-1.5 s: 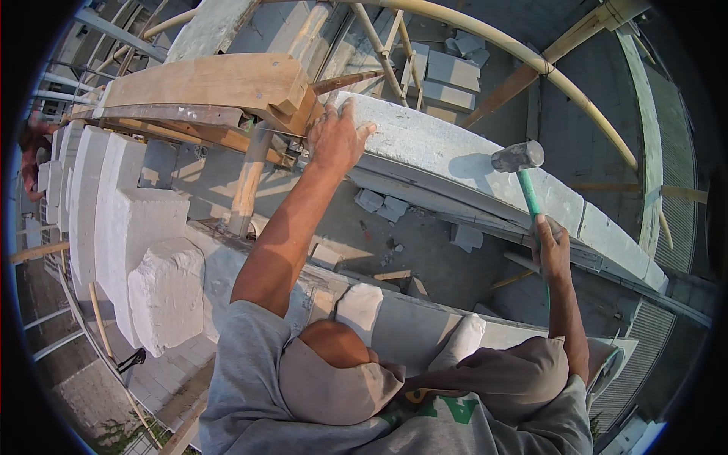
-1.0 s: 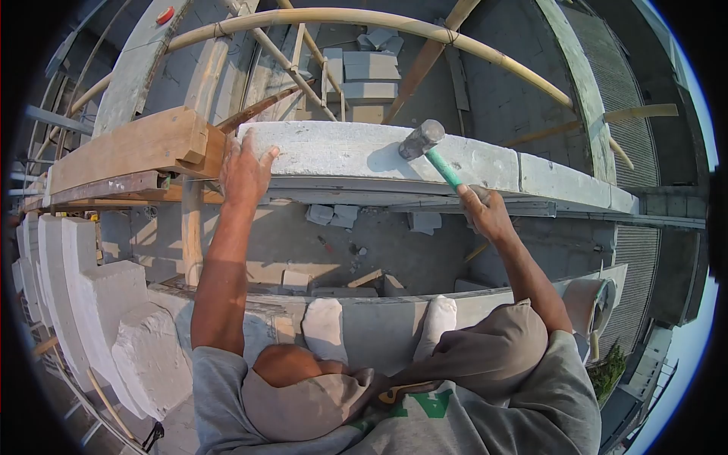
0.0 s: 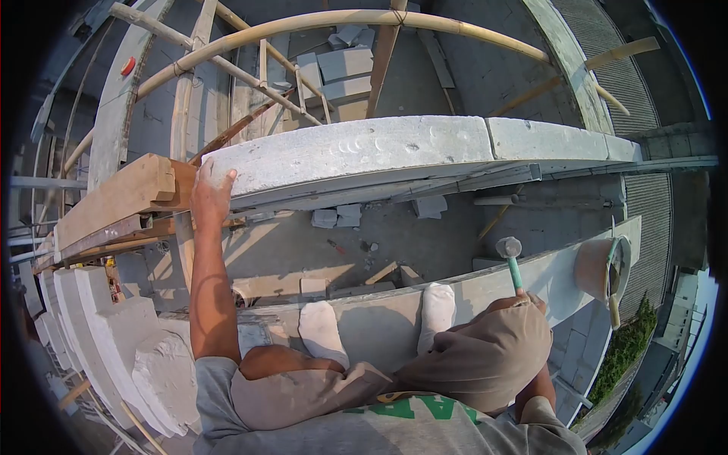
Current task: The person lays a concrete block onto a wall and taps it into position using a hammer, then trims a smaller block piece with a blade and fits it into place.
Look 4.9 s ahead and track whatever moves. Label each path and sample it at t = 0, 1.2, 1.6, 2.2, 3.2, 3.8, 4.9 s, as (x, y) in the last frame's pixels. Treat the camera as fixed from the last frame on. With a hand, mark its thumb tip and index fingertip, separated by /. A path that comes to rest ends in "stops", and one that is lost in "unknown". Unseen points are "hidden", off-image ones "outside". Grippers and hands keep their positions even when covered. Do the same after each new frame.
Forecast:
left hand: (231, 172)/(209, 159) (217, 234)/(215, 228) (256, 246)/(254, 239) (276, 246)/(274, 239) (136, 369)/(133, 350) unknown
right hand: (518, 289)/(516, 306) (509, 272)/(518, 267) (407, 219)/(418, 217) (336, 269)/(338, 259) (351, 290)/(357, 261) unknown

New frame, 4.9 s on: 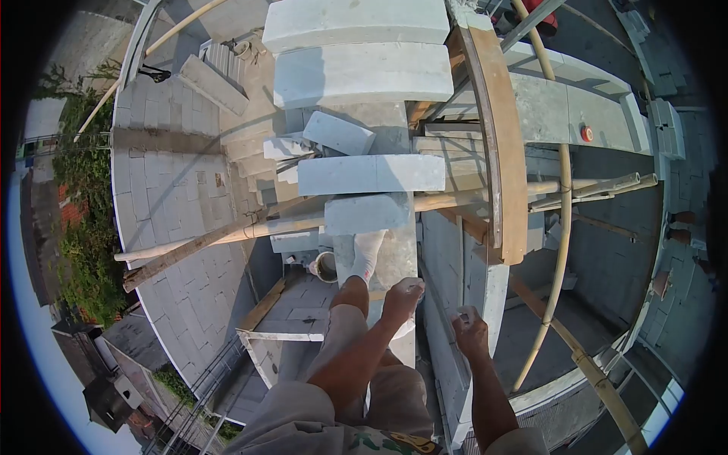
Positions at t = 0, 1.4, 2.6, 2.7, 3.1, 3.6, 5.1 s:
small broken white concrete block piece: (338, 133) (354, 113) (454, 309) (461, 297) (464, 263) (460, 254) (473, 387)
left hand: (420, 286)/(418, 283) (389, 202)/(399, 214) (455, 317)/(441, 303) (452, 314)/(441, 304) (450, 319)/(437, 312) (455, 318)/(443, 310) (501, 380)/(492, 372)
right hand: (454, 318)/(461, 311) (366, 107)/(367, 109) (458, 328)/(441, 318) (459, 308)/(443, 301) (470, 266)/(455, 264) (471, 257)/(455, 254) (450, 412)/(437, 398)

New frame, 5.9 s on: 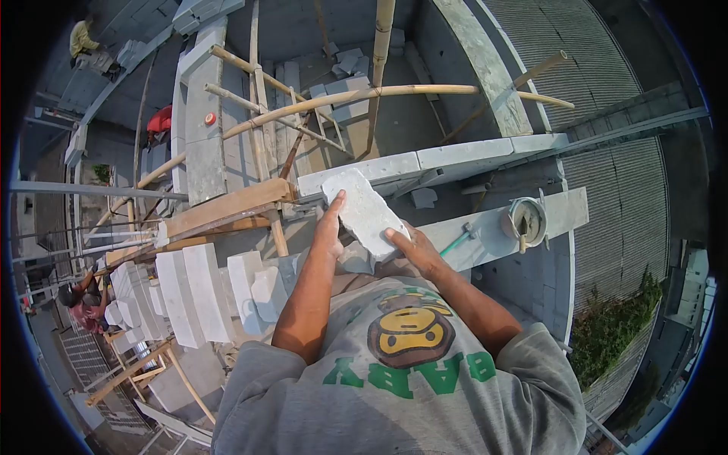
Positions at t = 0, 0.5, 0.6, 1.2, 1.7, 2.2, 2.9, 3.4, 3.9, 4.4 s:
small broken white concrete block piece: (364, 212) (397, 202) (400, 199) (414, 193) (405, 205) (433, 202) (492, 195) (499, 185) (512, 212) (489, 232)
left hand: (341, 193)/(351, 198) (341, 190)/(358, 186) (340, 191)/(373, 181) (394, 154)/(408, 147) (394, 172)/(404, 175) (424, 170)/(427, 171) (485, 162)/(486, 172) (497, 159)/(493, 166) (515, 190)/(502, 196) (487, 211)/(478, 226)
right hand: (390, 233)/(388, 221) (456, 217)/(418, 213) (464, 217)/(420, 213) (469, 228)/(444, 236) (489, 256)/(476, 259) (505, 260)/(496, 266) (537, 278)/(529, 283) (553, 262)/(547, 267) (551, 254)/(549, 262) (543, 238)/(548, 236)

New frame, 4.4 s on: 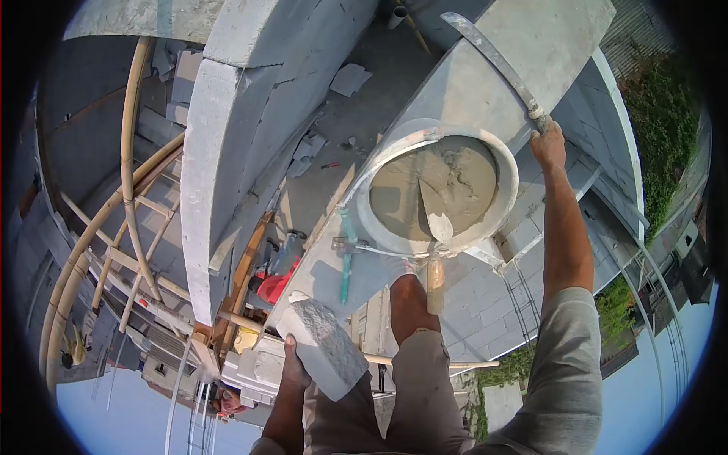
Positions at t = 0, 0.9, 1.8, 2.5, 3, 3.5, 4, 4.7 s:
small broken white concrete block piece: (323, 347) (323, 355) (257, 392) (267, 371) (277, 373) (272, 374) (277, 372) (277, 381)
long machete blade: (500, 68) (503, 68) (261, 378) (263, 352) (261, 371) (269, 370) (268, 367) (257, 367)
left hand: (283, 335)/(309, 324) (286, 354)/(307, 336) (261, 399)/(262, 392) (271, 370)/(272, 376) (283, 369)/(280, 379) (276, 370)/(276, 379) (282, 368)/(281, 379) (277, 388)/(281, 383)
right hand: (535, 131)/(546, 116) (566, 175)/(580, 172) (267, 394)/(270, 385) (273, 359)/(269, 350) (271, 371)/(268, 367) (274, 370)/(268, 365) (275, 366)/(270, 360) (269, 369)/(264, 363)

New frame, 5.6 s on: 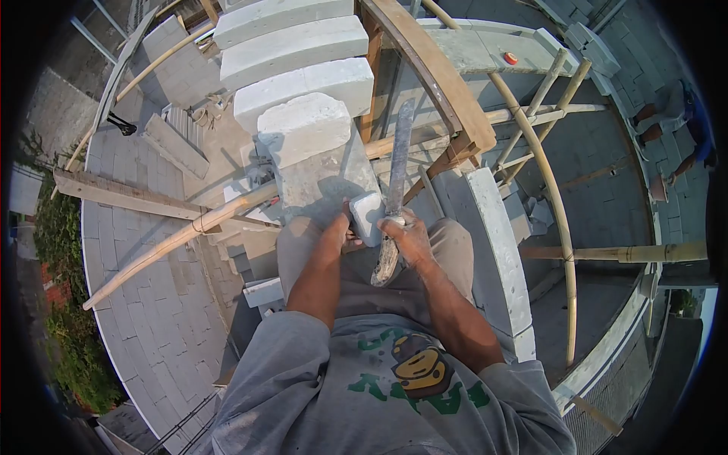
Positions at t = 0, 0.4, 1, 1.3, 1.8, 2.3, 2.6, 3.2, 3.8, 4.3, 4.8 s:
small broken white concrete block piece: (366, 216) (347, 203) (344, 194) (350, 190) (344, 193) stops
long machete blade: (398, 176) (370, 170) (385, 165) (376, 173) (389, 182) (356, 179) (364, 159) (353, 173) (351, 175) (353, 181) (354, 182)
left hand: (353, 194)/(364, 217) (328, 192)/(347, 196) (341, 184)/(340, 189) (349, 179)/(342, 181) (336, 186)/(333, 183) (335, 184)/(329, 183) (336, 184)/(329, 185) (336, 186)/(328, 185) (339, 179)/(329, 189) (337, 178)/(327, 182) (336, 177)/(325, 180)
right hand: (381, 224)/(385, 215) (364, 211)/(366, 204) (377, 223)/(379, 211) (378, 231)/(382, 226) (389, 233)/(388, 238) (374, 228)/(370, 234) (380, 224)/(373, 231) (374, 224)/(371, 230) (373, 227)/(373, 233) (376, 232)/(377, 238) (375, 231)/(377, 238)

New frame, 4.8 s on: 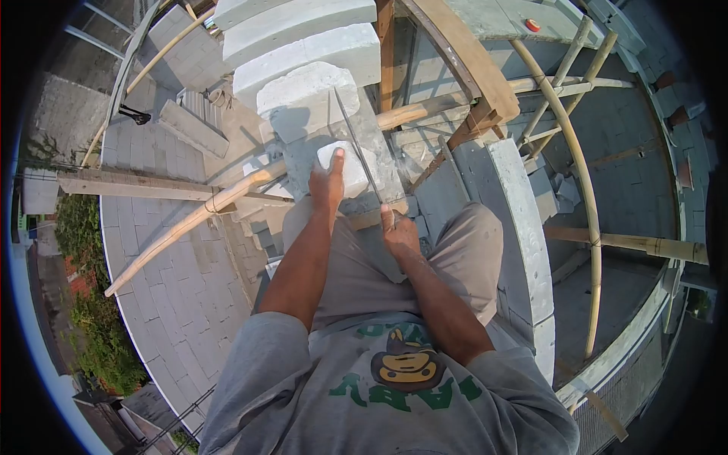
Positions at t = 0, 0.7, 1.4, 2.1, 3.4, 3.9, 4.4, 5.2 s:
long machete blade: (359, 154) (376, 112) (364, 159) (374, 119) (363, 157) (364, 162) (363, 156) (375, 109)
right hand: (383, 207)/(387, 214) (395, 194)/(384, 206) (387, 204)/(390, 228) (394, 192)/(384, 209) (384, 206)/(387, 219) (384, 205)/(391, 217) (388, 205)/(394, 215) (399, 181)/(390, 198)

